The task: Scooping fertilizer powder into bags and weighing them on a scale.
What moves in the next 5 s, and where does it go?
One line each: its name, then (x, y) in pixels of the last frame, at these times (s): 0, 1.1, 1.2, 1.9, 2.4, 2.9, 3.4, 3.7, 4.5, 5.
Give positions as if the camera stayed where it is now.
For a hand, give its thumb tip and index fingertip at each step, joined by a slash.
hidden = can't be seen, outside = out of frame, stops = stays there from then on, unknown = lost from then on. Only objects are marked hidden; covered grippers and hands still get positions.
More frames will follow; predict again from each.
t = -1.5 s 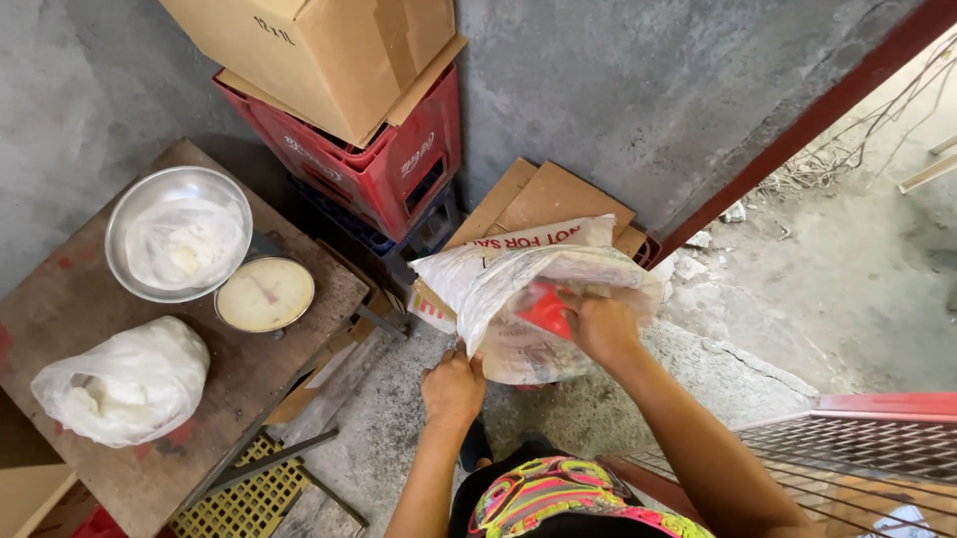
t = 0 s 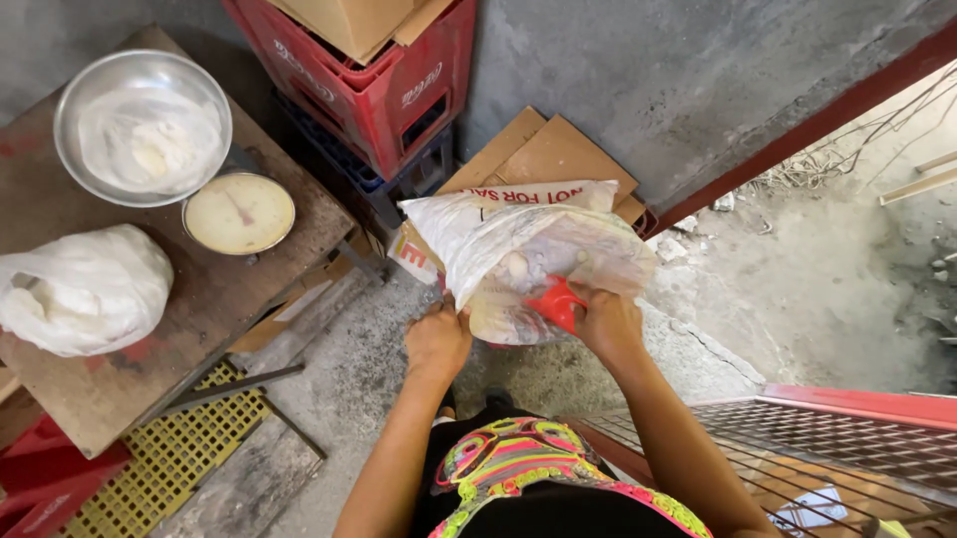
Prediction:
red plastic scoop: (558, 305) (555, 282) (558, 279) (463, 273) (202, 204) (153, 183) (188, 184) (317, 203) (568, 319) (511, 269)
small clear plastic bag of powder: (149, 143) (149, 143) (149, 143) (149, 143) (175, 214) (201, 209) (155, 162) stops
left hand: (467, 311)/(446, 296) (482, 310)/(451, 293) (483, 312)/(454, 293) (301, 310)/(275, 286) (158, 248)/(134, 219) (152, 232)/(153, 194) (122, 243)/(91, 208) (204, 270)/(178, 239) (456, 310)/(418, 273) (452, 291)/(427, 259)
right hand: (574, 306)/(572, 283) (582, 287)/(587, 278) (588, 287)/(592, 279) (497, 267)/(504, 247) (230, 198)/(237, 176) (179, 191)/(195, 191) (218, 185)/(219, 163) (351, 204)/(357, 190) (597, 323)/(606, 311) (526, 278)/(532, 262)

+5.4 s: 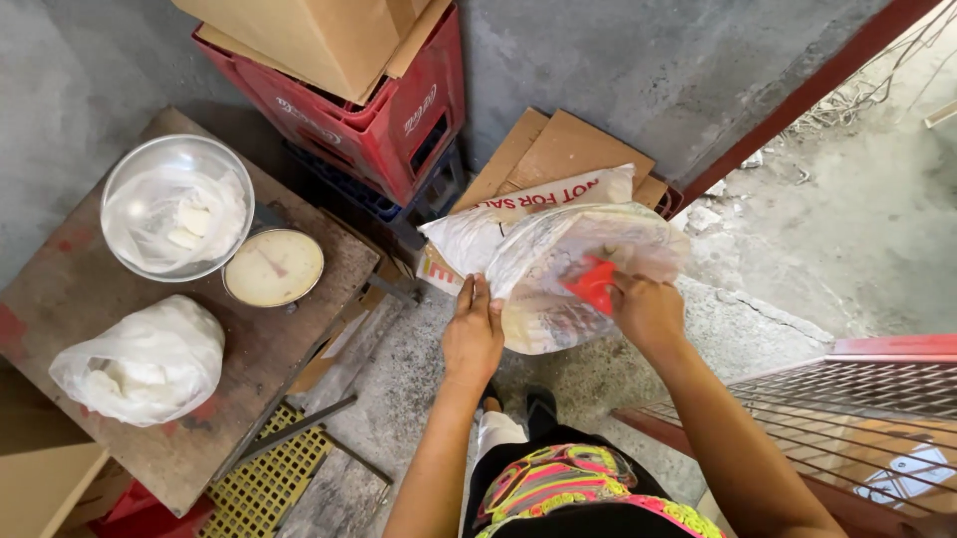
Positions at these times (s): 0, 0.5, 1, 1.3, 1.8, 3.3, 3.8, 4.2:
red plastic scoop: (594, 284) (583, 291) (584, 300) (559, 292) (550, 292) (590, 308) (536, 310) (364, 301)
left hand: (498, 302)/(478, 276) (505, 308)/(486, 278) (504, 308)/(488, 278) (505, 307)/(490, 277) (500, 307)/(485, 277) (489, 304)/(473, 277) (423, 328)/(401, 301) (238, 355)/(208, 337)
right hand: (606, 286)/(608, 276) (593, 296)/(594, 278) (601, 302)/(599, 289) (579, 300)/(582, 284) (573, 295)/(574, 277) (626, 323)/(632, 301) (579, 312)/(580, 280) (402, 290)/(402, 259)

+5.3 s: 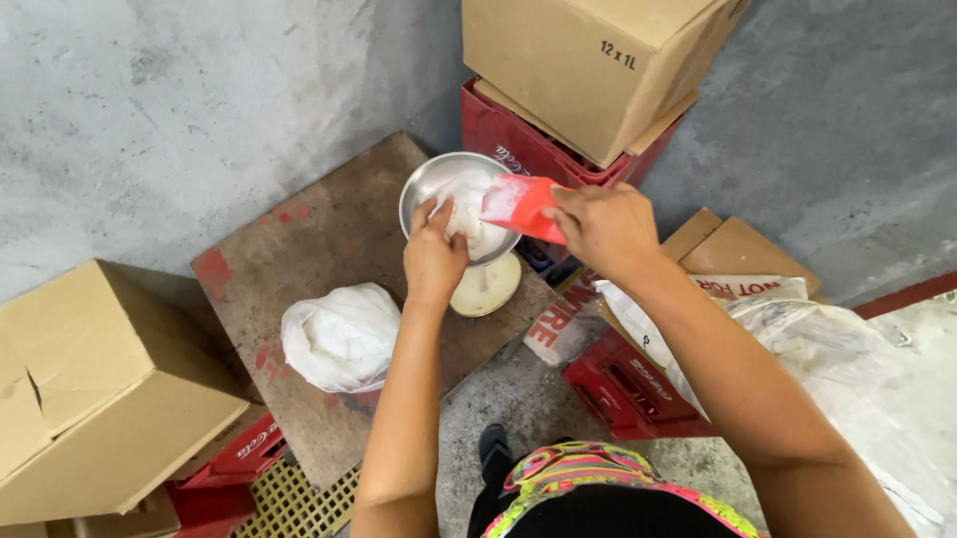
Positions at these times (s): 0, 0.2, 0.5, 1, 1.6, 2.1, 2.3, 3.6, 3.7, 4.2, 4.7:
red plastic scoop: (525, 206) (588, 242) (734, 317) (815, 419) (761, 366) (738, 353) (762, 382) (738, 342) (749, 355) (747, 361) (710, 338)
small clear plastic bag of powder: (468, 218) (474, 183) stops
left hand: (460, 237)/(451, 200) (475, 254)/(463, 223) (621, 305)/(617, 279) (718, 357)/(702, 317) (717, 324)/(711, 299) (719, 323)/(716, 296) (721, 324)/(719, 297) (718, 327)/(715, 301) stops
right hand: (549, 220)/(554, 196) (634, 246)/(640, 229) (790, 332)/(792, 314) (859, 440)/(865, 431) (770, 375)/(777, 370) (760, 363)/(761, 359) (778, 382)/(774, 377) (758, 353)/(760, 344) (762, 358)/(764, 351) (767, 366)/(765, 355) (722, 343)/(729, 345)

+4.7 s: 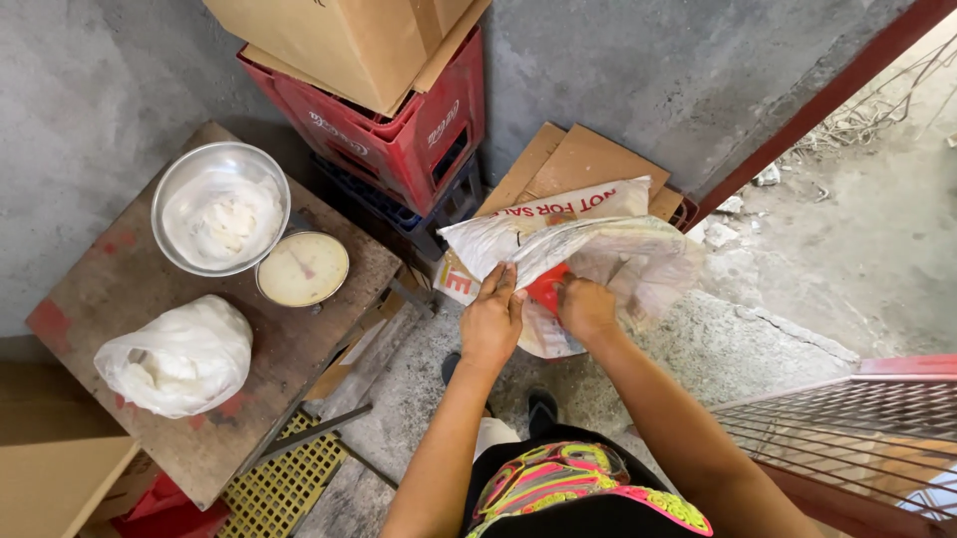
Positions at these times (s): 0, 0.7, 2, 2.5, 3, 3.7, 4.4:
red plastic scoop: (547, 287) (598, 356) (250, 265) (488, 284) (647, 332) (578, 272) (548, 261)
left hand: (521, 292)/(512, 265) (490, 303)/(474, 277) (211, 313)/(188, 289) (412, 308)/(401, 278) (514, 289)/(505, 263) (530, 232)/(521, 204) (532, 238)/(525, 210)
right hand: (557, 288)/(567, 287) (641, 368)/(640, 343) (283, 272)/(284, 244) (527, 300)/(535, 277) (690, 347)/(695, 331) (591, 276)/(597, 272) (565, 271)/(566, 257)

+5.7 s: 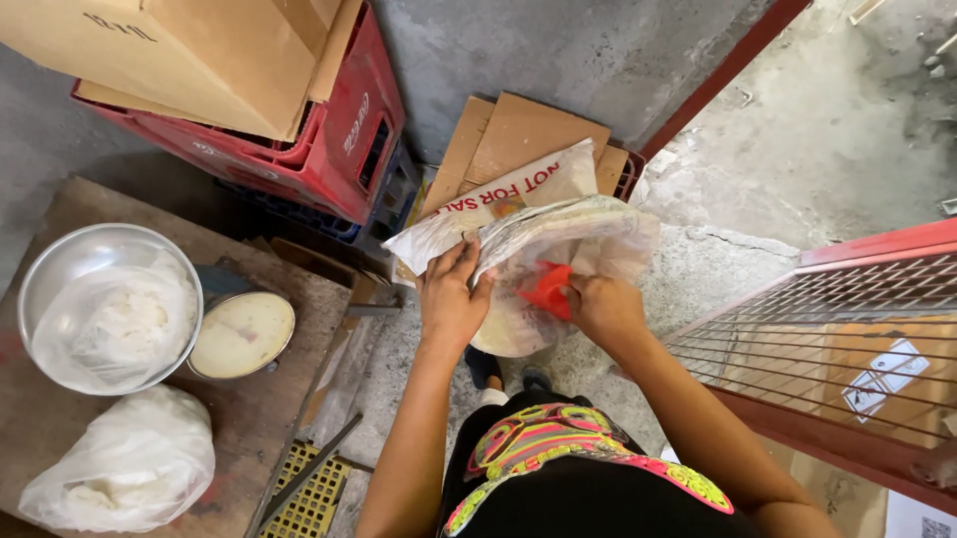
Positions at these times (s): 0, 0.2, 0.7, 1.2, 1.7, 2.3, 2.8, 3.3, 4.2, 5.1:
red plastic scoop: (549, 288) (528, 279) (515, 282) (517, 277) (541, 298) (534, 351) (267, 382) (118, 376) (569, 318) (491, 328)
left hand: (493, 275)/(478, 242) (493, 274)/(477, 241) (493, 274)/(475, 240) (493, 272)/(476, 238) (496, 283)/(475, 245) (443, 350)/(420, 327) (210, 441)/(158, 430) (151, 421)/(107, 407) (477, 358)/(453, 328) (367, 388)/(330, 369)
right hand: (561, 290)/(567, 284) (546, 286)/(555, 278) (534, 283)/(539, 273) (531, 281)/(539, 276) (564, 306)/(569, 288) (580, 358)/(579, 329) (314, 371)/(302, 341) (156, 380)/(148, 347) (612, 336)/(612, 311) (469, 318)/(458, 294)

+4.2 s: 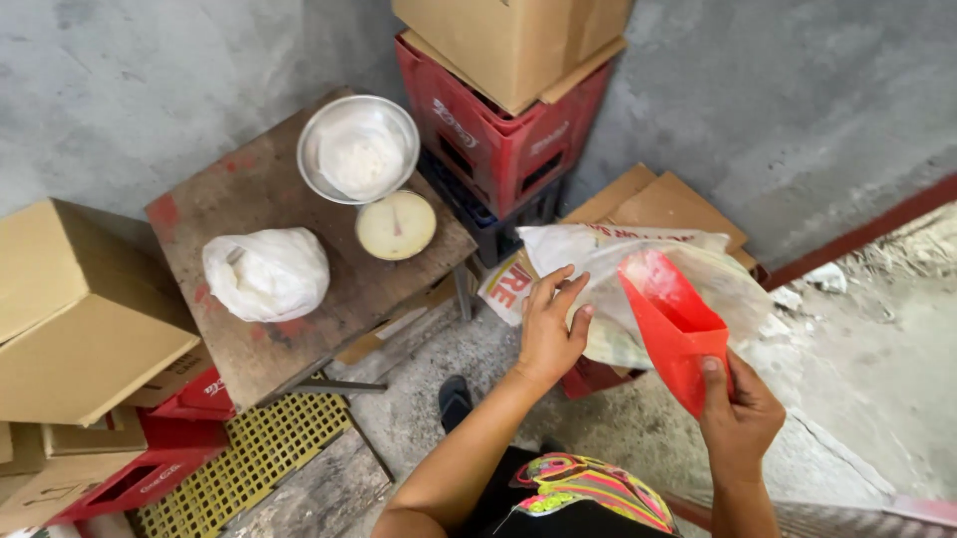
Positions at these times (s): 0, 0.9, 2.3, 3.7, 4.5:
red plastic scoop: (676, 329) (618, 290) hidden hidden hidden
left hand: (587, 313)/(585, 277) (494, 285)/(481, 254) (264, 136)/(264, 130) (250, 84)/(260, 81) (318, 114)/(280, 77)
right hand: (709, 360)/(718, 342) (604, 274)/(610, 249) (383, 107)/(383, 99) (381, 54)/(378, 68) (314, 70)/(310, 66)

